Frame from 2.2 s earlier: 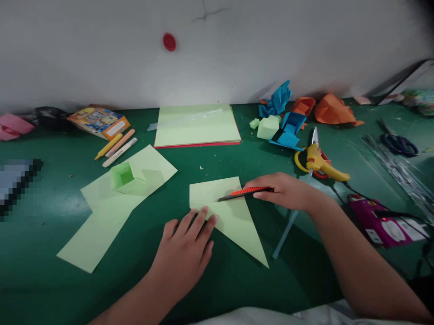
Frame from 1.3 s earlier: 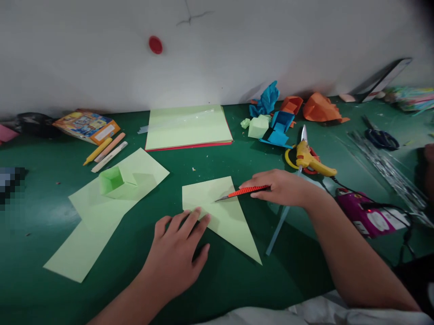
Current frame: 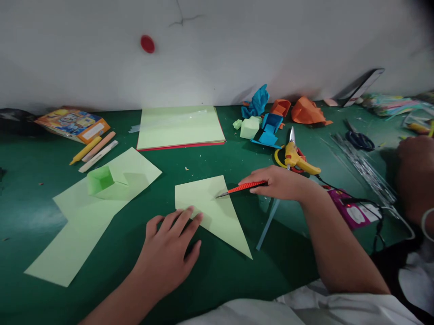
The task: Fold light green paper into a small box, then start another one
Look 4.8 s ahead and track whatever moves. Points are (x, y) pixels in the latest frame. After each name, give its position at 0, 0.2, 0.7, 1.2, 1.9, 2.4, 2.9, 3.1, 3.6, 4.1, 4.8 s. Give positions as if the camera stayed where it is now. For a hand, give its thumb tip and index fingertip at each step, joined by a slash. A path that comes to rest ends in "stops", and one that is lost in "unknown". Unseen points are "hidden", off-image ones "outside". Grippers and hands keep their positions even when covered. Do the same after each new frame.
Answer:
orange utility knife: (243, 187) (245, 186) (248, 185) (252, 184) (255, 184) (259, 183) (258, 169) (255, 163) (252, 162) (245, 163) (245, 163)
folded light green paper: (214, 212) (214, 212) (214, 212) (214, 211) (214, 211) (214, 212) (214, 212) (214, 212) (214, 212) (213, 225) (200, 238)
left hand: (192, 237)/(202, 217) (193, 237)/(202, 217) (192, 237)/(202, 217) (191, 237)/(202, 218) (192, 237)/(201, 218) (193, 237)/(201, 217) (192, 234)/(201, 217) (193, 233)/(201, 217) (191, 231)/(200, 213) (192, 230)/(199, 215) (191, 226)/(196, 215)
right hand: (251, 191)/(237, 186) (253, 190)/(240, 186) (256, 190)/(243, 186) (259, 188)/(247, 185) (261, 188)/(250, 183) (264, 188)/(253, 183) (263, 175)/(250, 159) (262, 171)/(249, 152) (257, 168)/(248, 148) (218, 197)/(203, 184) (212, 206)/(203, 197)

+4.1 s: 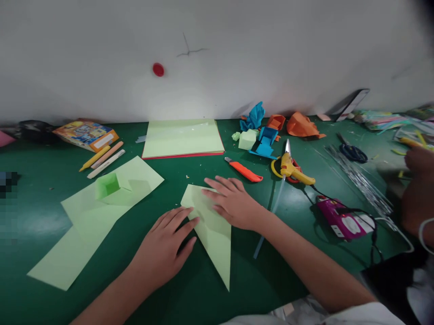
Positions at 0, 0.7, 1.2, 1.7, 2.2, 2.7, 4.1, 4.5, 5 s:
folded light green paper: (212, 231) (199, 244) stops
right hand: (217, 205)/(204, 191) (212, 213)/(203, 204) (209, 215)/(202, 208) (217, 219)/(210, 220) (216, 216)/(208, 209) (228, 191)/(224, 189) (224, 188)/(223, 194) (230, 185)/(230, 189) (224, 189)/(224, 194)

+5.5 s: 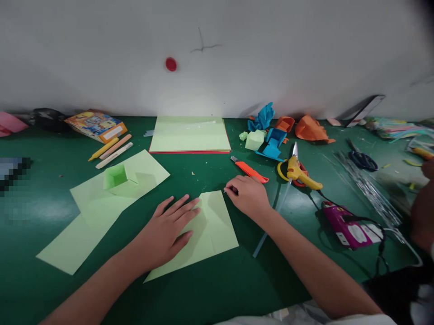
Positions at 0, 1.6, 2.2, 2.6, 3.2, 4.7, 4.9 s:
folded light green paper: (199, 238) (199, 238) (193, 239) stops
left hand: (189, 229)/(201, 213) (189, 229)/(202, 212) (193, 218)/(200, 199) (192, 213)/(200, 196) stops
right hand: (229, 187)/(229, 191) (290, 200)/(295, 213) (212, 209)/(207, 196) (210, 212)/(206, 193) (211, 212)/(206, 193) (211, 215)/(203, 197) (211, 215)/(202, 198)

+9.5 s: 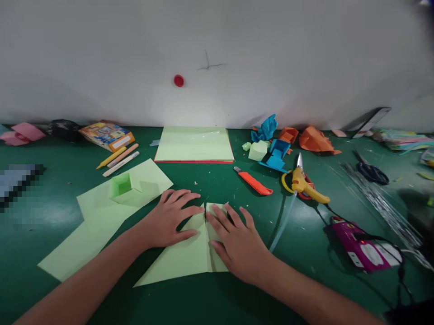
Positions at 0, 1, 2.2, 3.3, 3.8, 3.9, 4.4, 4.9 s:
folded light green paper: (186, 254) (184, 246) (184, 247) (173, 242) (172, 242) (172, 242) (186, 229) (190, 226)
light green paper strip: (218, 238) (221, 230) (224, 227) hidden hidden hidden (80, 192) (80, 192)
left hand: (196, 231)/(202, 212) (193, 223)/(202, 204) (193, 227)/(203, 202) unknown
right hand: (213, 240)/(206, 215) (219, 230)/(211, 208) (222, 222)/(213, 209) (214, 251)/(205, 214) (207, 265)/(193, 233) (206, 265)/(192, 239) (214, 243)/(205, 226) (215, 237)/(207, 210)

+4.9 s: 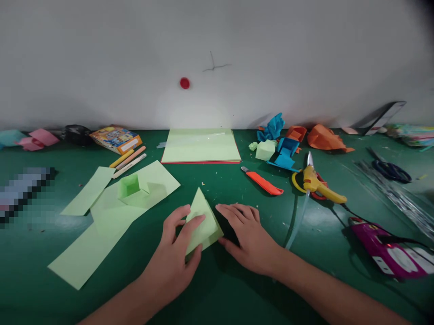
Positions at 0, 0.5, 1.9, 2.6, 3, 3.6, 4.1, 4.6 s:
folded light green paper: (199, 226) (193, 230) (215, 235) (221, 220) (216, 215) (215, 204) stops
left hand: (192, 241)/(200, 218) (179, 213)/(172, 188) (197, 244)/(217, 234) (203, 239)/(218, 224) (191, 217)/(202, 220) (183, 199)/(188, 198) (175, 201)/(179, 208) (197, 223)/(208, 219)
right hand: (225, 238)/(215, 209) (229, 235)/(224, 223) (238, 230)/(222, 231) (240, 218)/(224, 210) (238, 219)/(226, 210) (232, 211)/(226, 197) (235, 211)/(225, 202) (237, 213)/(225, 208)

